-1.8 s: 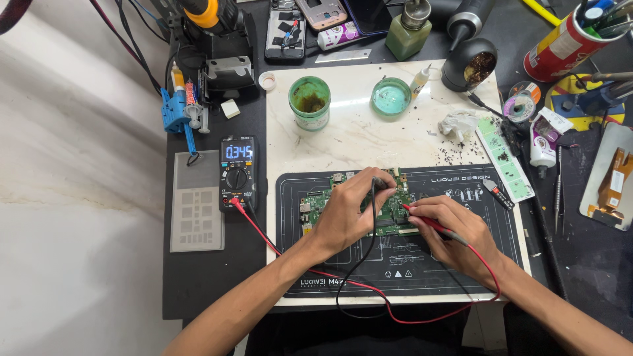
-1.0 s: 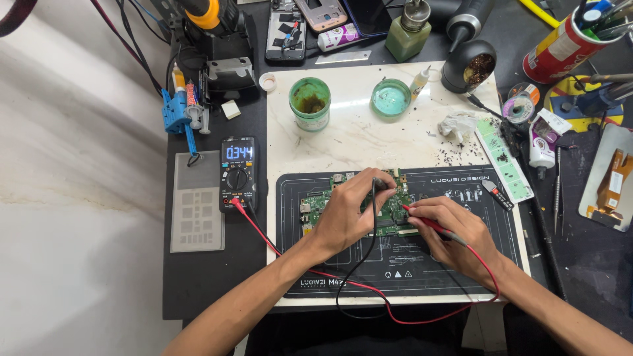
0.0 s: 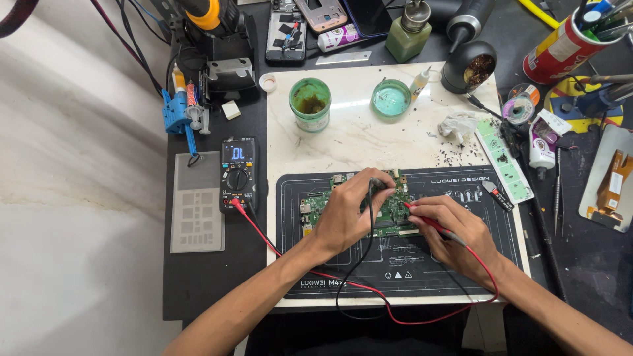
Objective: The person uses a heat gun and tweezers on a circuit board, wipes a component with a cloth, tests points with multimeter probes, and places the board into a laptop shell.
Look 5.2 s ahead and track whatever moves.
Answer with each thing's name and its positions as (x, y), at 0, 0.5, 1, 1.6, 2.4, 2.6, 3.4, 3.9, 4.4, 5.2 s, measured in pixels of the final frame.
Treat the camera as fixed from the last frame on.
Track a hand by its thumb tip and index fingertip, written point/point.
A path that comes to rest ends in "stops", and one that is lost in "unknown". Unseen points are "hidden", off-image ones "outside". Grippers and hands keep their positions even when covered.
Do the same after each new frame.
red multimeter probe: (433, 224) (433, 225) (434, 224) (437, 221) (434, 219) (436, 214) (431, 211) (431, 211) (432, 208) (438, 222)
black multimeter probe: (375, 184) (375, 184) (374, 184) (376, 184) (375, 183) (373, 184) (357, 185) stops
left hand: (391, 194)/(390, 185) (392, 193)/(391, 184) (392, 193)/(390, 186) (392, 197)/(390, 190) (391, 196)/(389, 189) (389, 196)/(387, 188) (373, 196)/(371, 189) (371, 195)/(369, 190) (368, 195)/(368, 190) (363, 206)/(369, 197)
right hand: (415, 221)/(415, 209) (414, 222)/(416, 210) (415, 222)/(415, 208) (416, 217)/(417, 204) (414, 216)/(417, 204) (416, 214)/(416, 202) (410, 209)/(408, 202) (407, 210)/(408, 201) (412, 207)/(411, 201) (397, 207)/(395, 207)

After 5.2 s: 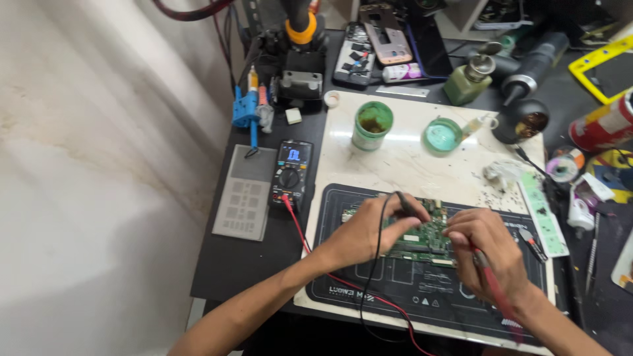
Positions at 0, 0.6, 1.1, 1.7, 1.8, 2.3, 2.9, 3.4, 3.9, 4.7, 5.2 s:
red multimeter probe: (479, 257) (386, 135) (351, 160) (342, 178) (355, 178) stops
black multimeter probe: (405, 205) (380, 127) (346, 159) (336, 176) (341, 174) (341, 174) (341, 174) hidden hidden hidden hidden
green circuit board: (403, 230) (403, 230) (403, 230) (403, 230) (403, 230) (405, 229) (402, 226) (404, 223) (520, 295) outside outside
left hand: (419, 223)/(426, 216) (298, 179)/(348, 218) (244, 134)/(235, 112) (280, 178)/(303, 171) (281, 177)/(304, 171) (301, 177)/(302, 168) (308, 173)/(299, 163) (384, 200)/(378, 180) (496, 255)/(499, 233) outside outside
right hand: (450, 231)/(449, 231) (368, 134)/(382, 132) (330, 167)/(346, 117) (333, 197)/(328, 154) (349, 201)/(343, 165) (407, 239)/(396, 199) (416, 257)/(409, 191) (421, 257)/(416, 191) (532, 350)/(578, 276) outside outside

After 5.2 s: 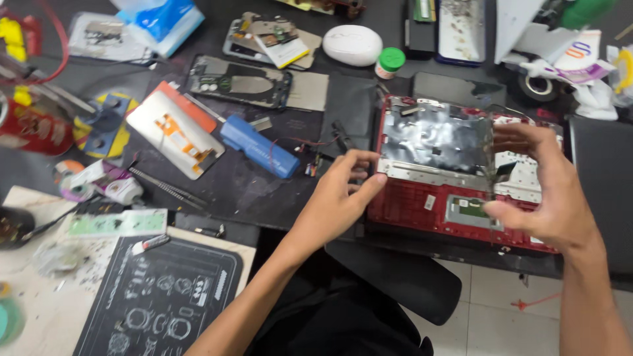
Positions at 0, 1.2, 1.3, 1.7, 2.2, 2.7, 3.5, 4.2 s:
green circuit board: (493, 168) outside outside outside outside outside hidden hidden
red laptop shell: (465, 173) (483, 182) (469, 185) (473, 190) (402, 133) (211, 167) outside (193, 346)
left hand: (382, 178)/(377, 158) (375, 159)/(371, 142) (369, 156)/(361, 140) (413, 140)/(413, 136) (233, 98)/(224, 77) (45, 180)/(80, 164) outside outside
right hand: (481, 203)/(502, 129) (580, 208)/(604, 196) (551, 208)/(569, 196) (545, 197)/(558, 190) (506, 195)/(511, 180) (341, 232)/(344, 172) (304, 257)/(297, 253) (293, 208)/(285, 205)

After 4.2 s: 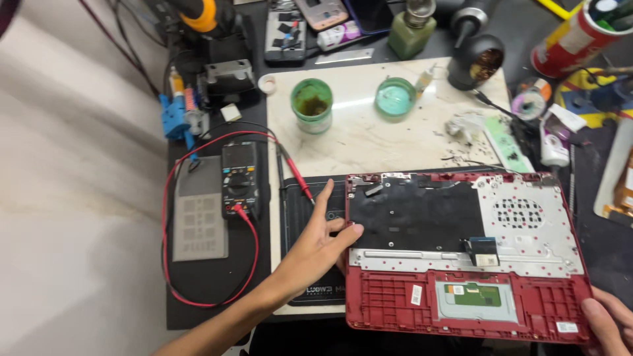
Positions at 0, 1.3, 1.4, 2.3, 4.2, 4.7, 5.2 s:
red laptop shell: (465, 252) (439, 230) stops
left hand: (355, 229)/(327, 184) (351, 247)/(344, 196) (355, 252)/(348, 199) (411, 234)/(423, 198) (392, 192)/(403, 174) (389, 192)/(399, 174) (391, 198)/(400, 178)
right hand: (588, 305)/(577, 288) (552, 291)/(582, 252) (554, 292)/(586, 250) (610, 213)/outside unknown

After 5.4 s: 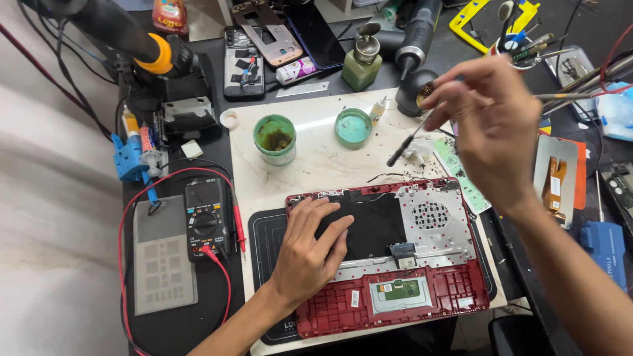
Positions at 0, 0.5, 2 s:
left hand: (342, 235)/(347, 219) (343, 236)/(346, 220) (300, 219)/(304, 195)
right hand: (450, 79)/(448, 81) (434, 106)/(433, 112) (344, 223)/(337, 202)

